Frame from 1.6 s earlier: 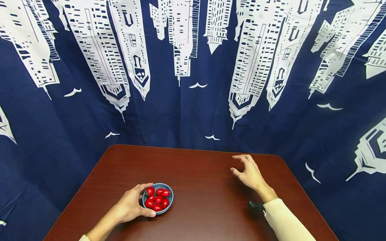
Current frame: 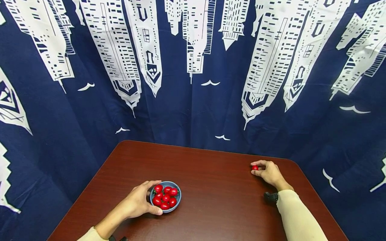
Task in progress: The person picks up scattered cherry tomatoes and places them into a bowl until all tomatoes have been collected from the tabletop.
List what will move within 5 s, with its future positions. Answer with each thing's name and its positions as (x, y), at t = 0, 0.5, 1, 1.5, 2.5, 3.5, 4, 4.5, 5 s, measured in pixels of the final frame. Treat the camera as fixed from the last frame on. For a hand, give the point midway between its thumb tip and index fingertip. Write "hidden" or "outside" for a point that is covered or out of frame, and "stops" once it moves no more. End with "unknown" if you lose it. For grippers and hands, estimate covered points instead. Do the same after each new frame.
red cherry tomato: (255, 167) (255, 170) (252, 169) (246, 169) (223, 174) (188, 180) (177, 186) (171, 186) (166, 193)
right hand: (255, 169) (255, 171) (252, 170) (246, 170) (223, 176) (187, 183) (176, 188) (171, 189) (167, 189)

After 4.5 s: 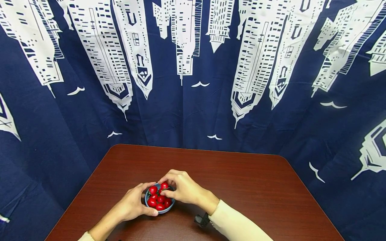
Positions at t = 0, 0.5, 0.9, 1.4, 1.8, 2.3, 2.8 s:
red cherry tomato: (165, 186) (160, 193) stops
right hand: (165, 189) (160, 189) (161, 190) (162, 190) (164, 189) (172, 190) (186, 191)

